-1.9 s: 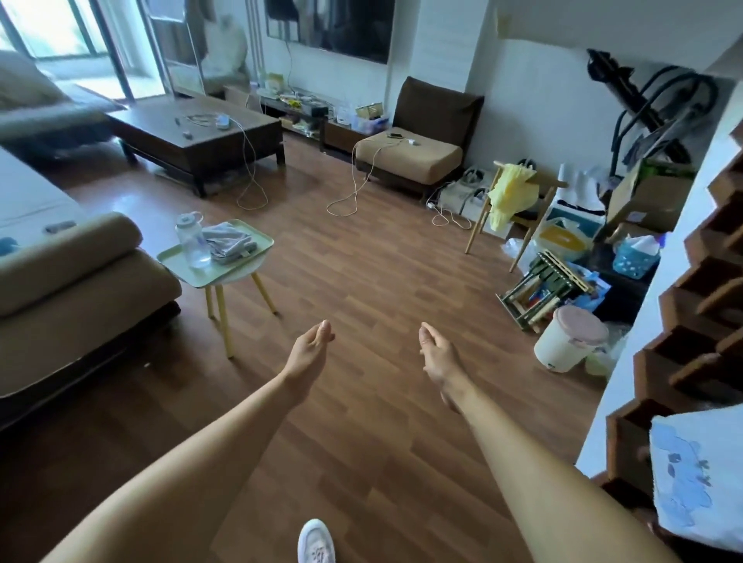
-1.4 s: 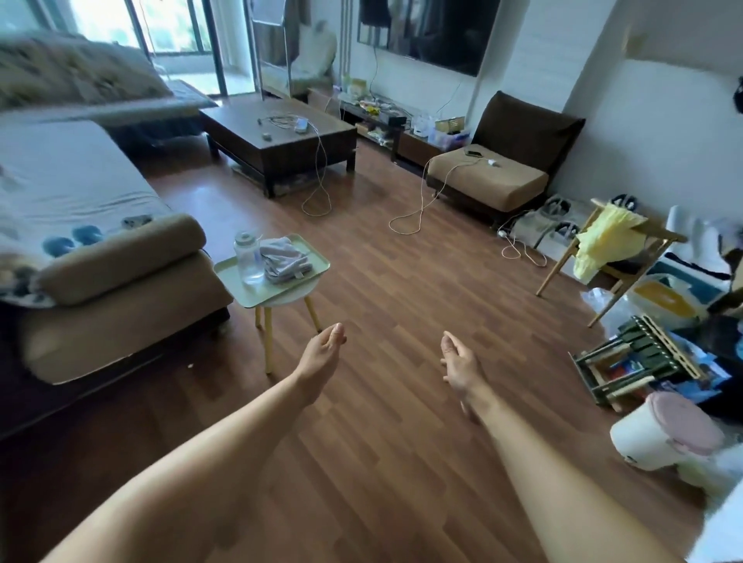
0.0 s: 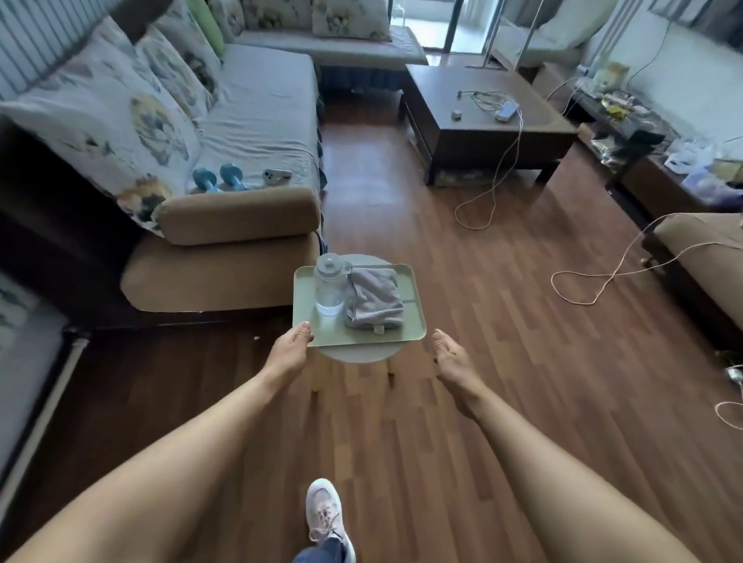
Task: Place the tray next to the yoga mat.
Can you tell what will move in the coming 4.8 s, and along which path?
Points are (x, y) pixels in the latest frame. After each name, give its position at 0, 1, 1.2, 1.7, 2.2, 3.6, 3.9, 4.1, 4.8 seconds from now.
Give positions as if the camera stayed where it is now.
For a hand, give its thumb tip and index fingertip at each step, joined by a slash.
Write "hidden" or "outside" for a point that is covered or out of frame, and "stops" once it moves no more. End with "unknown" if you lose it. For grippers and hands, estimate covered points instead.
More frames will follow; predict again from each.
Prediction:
light green tray with bottle and towel: (359, 305) (359, 305) (359, 306) (362, 312) (361, 315) (220, 403) outside outside outside
left hand: (310, 324)/(314, 325) (304, 315)/(293, 316) (307, 316)/(296, 316) (303, 325)/(295, 326) (305, 316)/(310, 321) outside/(144, 514) outside outside unknown
right hand: (434, 335)/(433, 328) (413, 313)/(417, 307) (413, 317)/(423, 308) (421, 314)/(426, 307) (421, 312)/(420, 308) (314, 314)/(307, 323) (278, 403)/(272, 417) (239, 494)/(236, 520) outside

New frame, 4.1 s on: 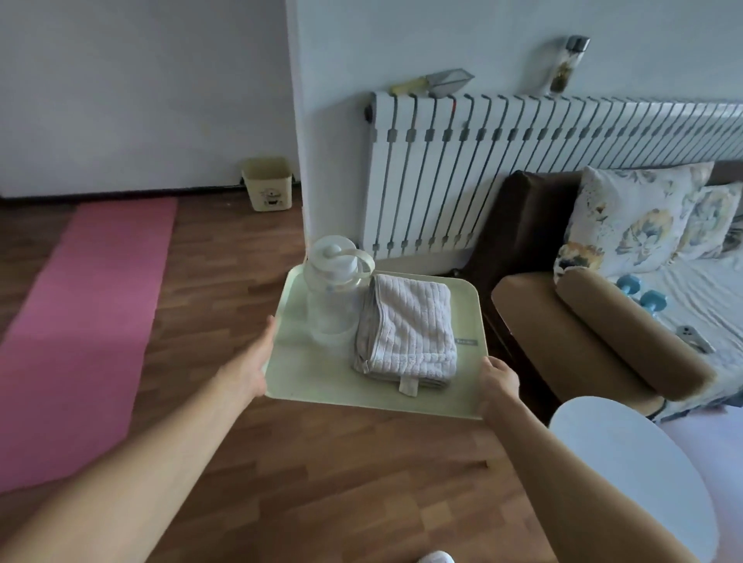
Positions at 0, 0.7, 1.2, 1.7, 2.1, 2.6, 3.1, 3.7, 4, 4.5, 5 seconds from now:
light green tray with bottle and towel: (375, 341) (240, 308) (212, 244) (191, 205) (153, 171) (128, 142) (147, 116) (162, 99) (159, 91) (154, 91) (161, 99)
left hand: (276, 313)/(310, 347) (112, 301)/(153, 325) (99, 244)/(145, 261) (86, 206)/(125, 224) (61, 169)/(95, 186) (44, 137)/(74, 152) (77, 111)/(103, 128) (100, 93)/(122, 107) (102, 86)/(123, 96) (102, 88)/(124, 95) (112, 98)/(134, 105)
right hand: (481, 362)/(471, 364) (347, 306)/(344, 310) (307, 239)/(299, 242) (279, 201)/(271, 206) (236, 173)/(226, 172) (203, 144)/(201, 147) (211, 117)/(207, 119) (216, 101)/(210, 101) (209, 96)/(206, 97) (201, 94)/(198, 94) (204, 101)/(201, 100)

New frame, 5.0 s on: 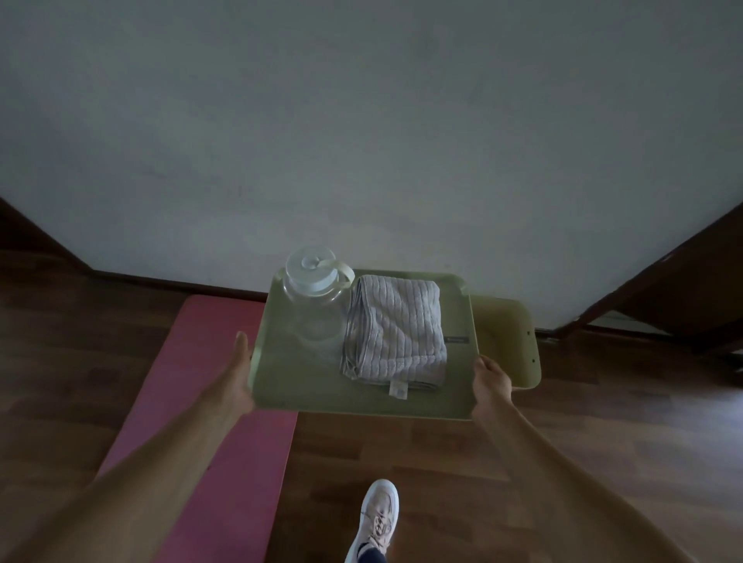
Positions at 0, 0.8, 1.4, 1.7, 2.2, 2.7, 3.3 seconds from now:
light green tray with bottle and towel: (365, 344) (352, 323) (359, 354) (362, 351) stops
left hand: (242, 333)/(290, 346) (279, 320)/(304, 329) (306, 349)/(321, 356) (312, 344)/(324, 351) (315, 342)/(324, 347) (317, 342)/(323, 348) (321, 338)/(328, 344)
right hand: (477, 360)/(469, 354) (419, 335)/(412, 331) (409, 362)/(407, 360) (410, 363)/(410, 359) (406, 359)/(407, 356) (405, 360)/(411, 358) (395, 346)/(401, 342)

